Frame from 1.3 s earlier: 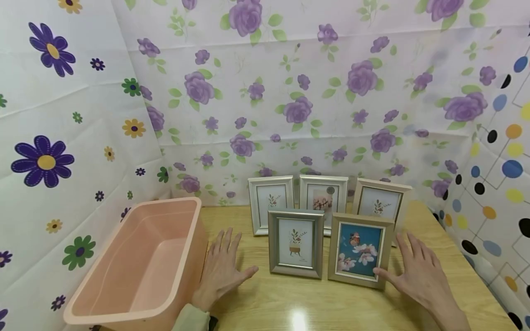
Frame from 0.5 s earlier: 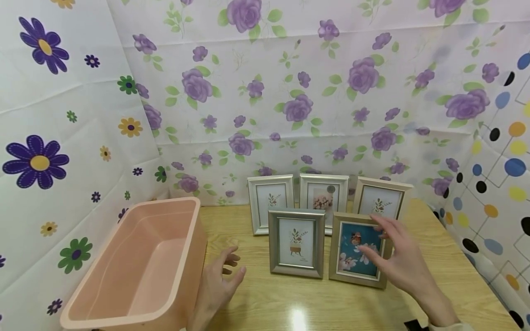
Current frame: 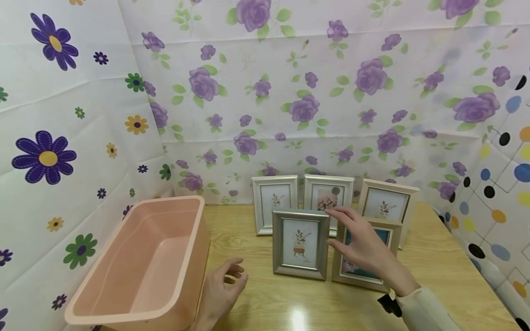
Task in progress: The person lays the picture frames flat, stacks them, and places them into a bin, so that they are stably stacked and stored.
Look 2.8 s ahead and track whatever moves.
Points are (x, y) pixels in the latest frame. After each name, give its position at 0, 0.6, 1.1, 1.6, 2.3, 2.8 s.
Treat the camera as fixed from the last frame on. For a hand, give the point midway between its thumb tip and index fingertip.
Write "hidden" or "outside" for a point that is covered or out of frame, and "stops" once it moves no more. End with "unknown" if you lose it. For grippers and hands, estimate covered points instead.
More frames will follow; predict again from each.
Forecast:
gray picture frame with plant print: (300, 244) (299, 244) (295, 248) (292, 252) (282, 256) (283, 269)
left hand: (244, 265) (242, 269) (241, 270) (240, 270) (234, 258) (246, 258)
right hand: (321, 224) (310, 223) (307, 223) (304, 226) (314, 242) (317, 263)

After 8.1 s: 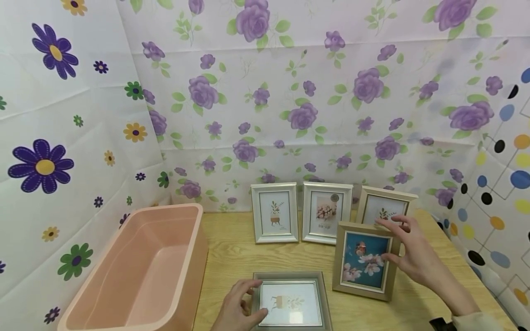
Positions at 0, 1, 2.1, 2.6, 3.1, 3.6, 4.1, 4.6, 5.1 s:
gold picture frame with blue blossom print: (366, 260) (365, 261) (352, 246) (329, 257) (321, 262) (319, 263) (312, 264) (300, 268) (292, 274)
left hand: (263, 292) (268, 279) (269, 270) (265, 252) (268, 251) (268, 257) (278, 278) (263, 278) (256, 282)
right hand: (373, 237) (373, 235) (375, 230) (357, 241) (351, 248) (347, 251) (341, 256) (327, 267) (319, 282)

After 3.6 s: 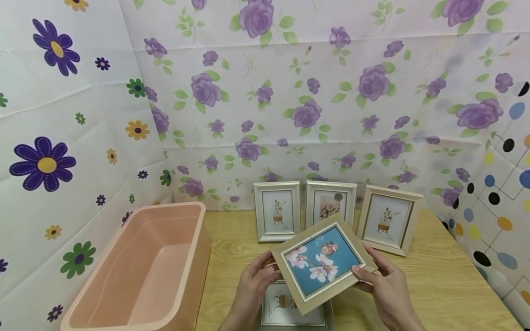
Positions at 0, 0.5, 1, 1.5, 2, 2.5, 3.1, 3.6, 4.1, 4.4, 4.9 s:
gold picture frame with blue blossom print: (322, 263) (315, 264) (303, 268) (295, 274) (293, 287) (293, 293) (293, 298) (292, 298) stops
left hand: (270, 256) (281, 278) (266, 277) (259, 282) (259, 291) (262, 295) (261, 300) (261, 300) (261, 301) (260, 303) (251, 295)
right hand: (351, 251) (345, 256) (331, 267) (322, 282) (319, 295) (317, 301) unknown

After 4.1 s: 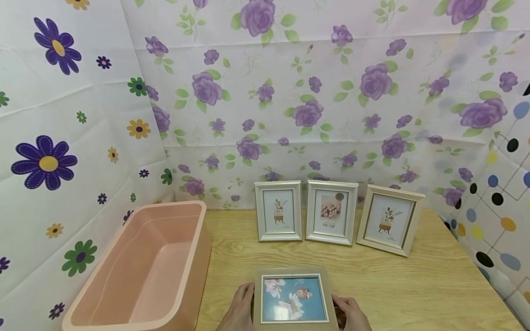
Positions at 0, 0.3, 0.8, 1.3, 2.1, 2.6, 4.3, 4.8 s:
white picture frame with plant print: (279, 211) (279, 211) (279, 211) (279, 211) (279, 211) (277, 211) (288, 255) (296, 260)
left hand: (261, 301) (260, 302) (252, 294) (245, 289) (242, 285) (245, 285) (251, 249) (252, 254)
right hand: (322, 308) (320, 301) (310, 263) (298, 219) (281, 190) (284, 189) (324, 249) (330, 257)

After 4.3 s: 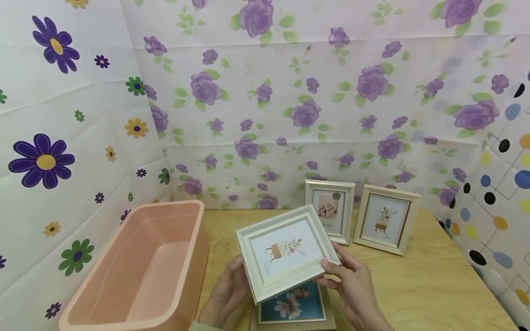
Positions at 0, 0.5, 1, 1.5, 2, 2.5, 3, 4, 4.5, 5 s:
white picture frame with plant print: (287, 252) (294, 257) (293, 261) (288, 269) (287, 275) (287, 284) (287, 289) (290, 292) stops
left hand: (249, 247) (251, 251) (256, 269) (253, 277) (252, 281) (252, 289) (252, 291) stops
right hand: (322, 246) (328, 254) (325, 258) (316, 272) (314, 282) (312, 291) (312, 296) (316, 297) (318, 293) (342, 236)

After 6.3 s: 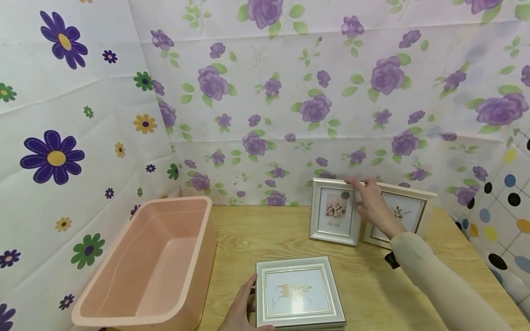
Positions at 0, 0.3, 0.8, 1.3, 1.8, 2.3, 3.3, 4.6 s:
white picture frame with pink bouquet print: (336, 211) (334, 209) (332, 205) (329, 204) (322, 215) (309, 238) (310, 259) (303, 277)
left hand: (263, 292) (263, 291) (262, 293) (255, 276) (249, 253) (260, 241) (263, 246) (264, 283)
right hand: (349, 192) (347, 192) (350, 193) (353, 197) (352, 213) (342, 242) (342, 262) (333, 282)

